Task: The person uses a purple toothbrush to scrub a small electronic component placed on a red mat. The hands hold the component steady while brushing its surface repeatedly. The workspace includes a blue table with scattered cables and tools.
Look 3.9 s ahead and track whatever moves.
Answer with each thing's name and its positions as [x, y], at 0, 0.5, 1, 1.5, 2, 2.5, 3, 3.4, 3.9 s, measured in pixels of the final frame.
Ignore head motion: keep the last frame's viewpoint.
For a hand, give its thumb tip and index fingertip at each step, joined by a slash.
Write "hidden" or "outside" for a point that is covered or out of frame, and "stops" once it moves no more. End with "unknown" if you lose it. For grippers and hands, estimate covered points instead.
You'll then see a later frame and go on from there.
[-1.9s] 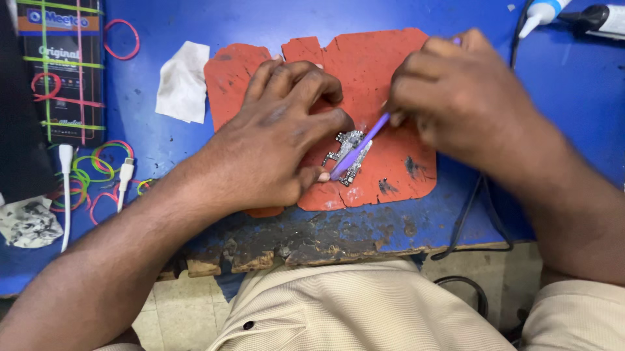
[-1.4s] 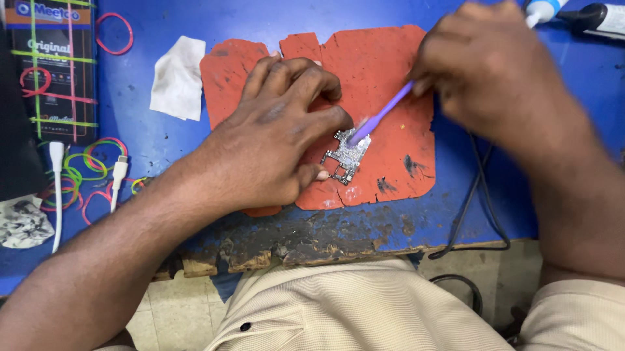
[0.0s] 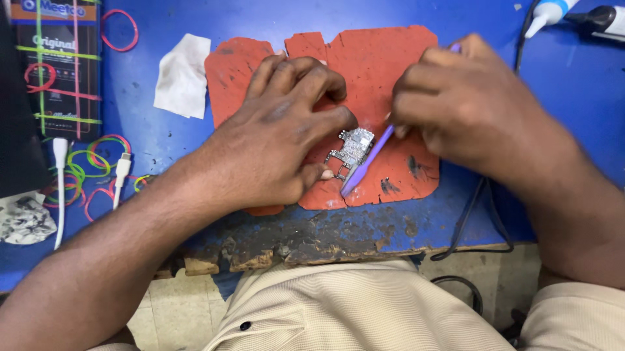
purple toothbrush: [384, 137] [403, 99] [402, 95] [382, 125] [407, 95] [393, 122] [388, 108] [381, 127] [399, 103]
right hand: [434, 114]/[429, 117] [435, 89]/[430, 96] [430, 85]/[429, 87] [427, 99]/[420, 101] [427, 91]/[426, 93] [423, 104]/[417, 104] [426, 93]/[421, 100] [434, 107]/[417, 106] [431, 97]/[424, 99]

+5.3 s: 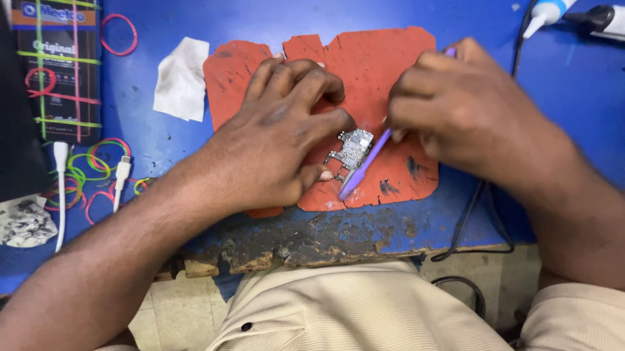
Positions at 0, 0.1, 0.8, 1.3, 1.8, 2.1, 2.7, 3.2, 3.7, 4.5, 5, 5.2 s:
purple toothbrush: [382, 140] [405, 110] [412, 99] [391, 113] [383, 114] [386, 114] [395, 101] [382, 120] [382, 115] [384, 117] [389, 110] [400, 97]
right hand: [435, 115]/[428, 118] [437, 99]/[428, 102] [432, 87]/[423, 90] [423, 98]/[418, 100] [430, 95]/[426, 98] [420, 95]/[416, 96] [421, 89]/[419, 91] [426, 96]/[416, 103] [421, 89]/[415, 92] [416, 94]/[413, 97] [419, 91]/[419, 95] [428, 96]/[428, 98]

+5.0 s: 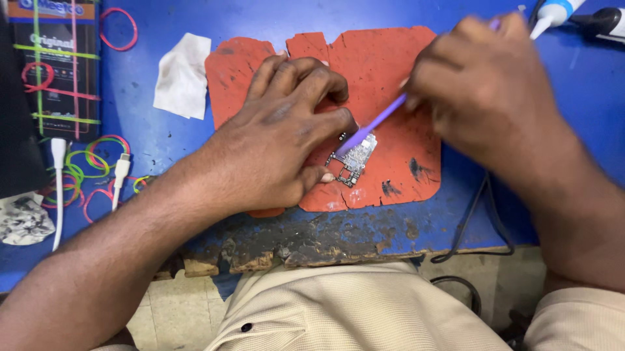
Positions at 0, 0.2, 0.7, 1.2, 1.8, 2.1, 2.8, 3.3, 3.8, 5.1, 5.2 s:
purple toothbrush: [392, 108] [404, 96] [399, 104] [387, 127] [385, 136] [382, 143] [403, 98] [395, 105] [382, 122] [412, 107] [440, 62]
left hand: [315, 171]/[339, 131] [318, 172]/[343, 130] [316, 171]/[343, 131] [322, 172]/[343, 131] [316, 168]/[343, 129] [320, 167]/[345, 129] [320, 173]/[346, 131] [316, 171]/[344, 131] [317, 170]/[344, 131] [318, 172]/[339, 137] [335, 179]/[342, 135]
right hand: [423, 90]/[423, 94] [432, 94]/[431, 97] [423, 88]/[422, 92] [431, 103]/[423, 106] [433, 124]/[419, 119] [425, 122]/[413, 121] [429, 89]/[424, 93] [417, 87]/[414, 90] [432, 96]/[426, 100] [451, 82]/[441, 85] [480, 53]/[473, 53]

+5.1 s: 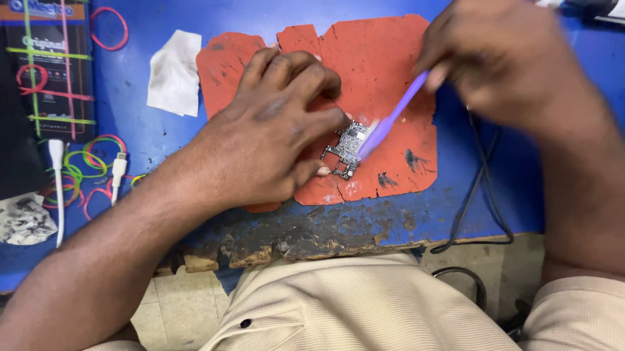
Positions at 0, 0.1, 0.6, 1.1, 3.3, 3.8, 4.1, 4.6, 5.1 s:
purple toothbrush: [408, 97] [437, 48] [455, 30] [405, 94] hidden hidden hidden [386, 125] [375, 133]
left hand: [313, 165]/[333, 129] [330, 172]/[336, 127] [325, 118]/[321, 111] [317, 144]/[328, 115] [315, 166]/[320, 116] [322, 160]/[327, 111] [322, 159]/[327, 113] [313, 160]/[321, 115] [314, 162]/[322, 115]
right hand: [447, 70]/[437, 73] [477, 39]/[470, 38] [485, 36]/[490, 31] [434, 78]/[441, 78] unknown

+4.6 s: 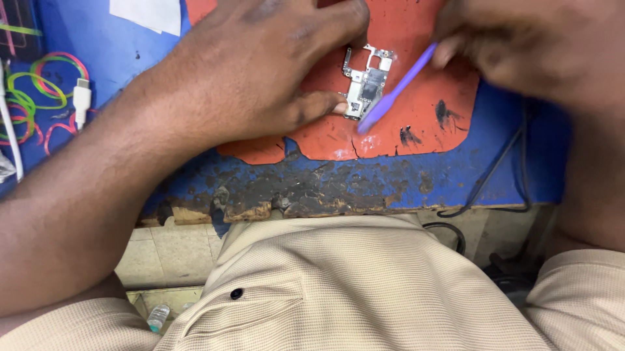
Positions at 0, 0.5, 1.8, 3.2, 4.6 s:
purple toothbrush: [415, 69] [403, 78] [425, 49] [420, 64] [407, 63]
left hand: [327, 105]/[344, 44] [328, 107]/[346, 43] [329, 106]/[344, 48] [331, 110]/[353, 46] [336, 108]/[361, 39]
right hand: [459, 43]/[447, 45] [461, 41]/[446, 50] [446, 59]/[434, 60] [467, 41]/[447, 45] [461, 39]/[455, 49]

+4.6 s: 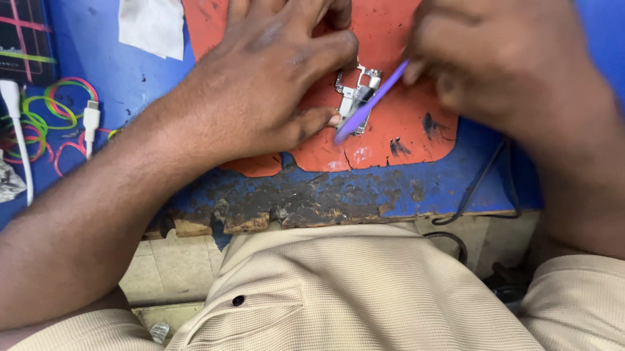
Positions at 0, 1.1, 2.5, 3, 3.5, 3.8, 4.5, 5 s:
purple toothbrush: [394, 77] [412, 45] hidden hidden hidden hidden [480, 12] [411, 68]
small phone circuit board: [356, 100] [356, 103] [356, 114] [358, 115] [357, 117] [355, 117] [355, 120] [349, 117]
left hand: [329, 119]/[350, 56] [321, 117]/[350, 69] [326, 111]/[367, 78] [330, 110]/[364, 89] [328, 114]/[361, 91] [330, 115]/[358, 91] [325, 131]/[348, 80] [322, 104]/[341, 78]
right hand: [443, 54]/[437, 64] [444, 34]/[435, 36] [450, 37]/[435, 35] [467, 32]/[454, 24] [489, 22]/[479, 13] [497, 21]/[485, 10] [519, 26]/[508, 12] [457, 67]/[440, 45]

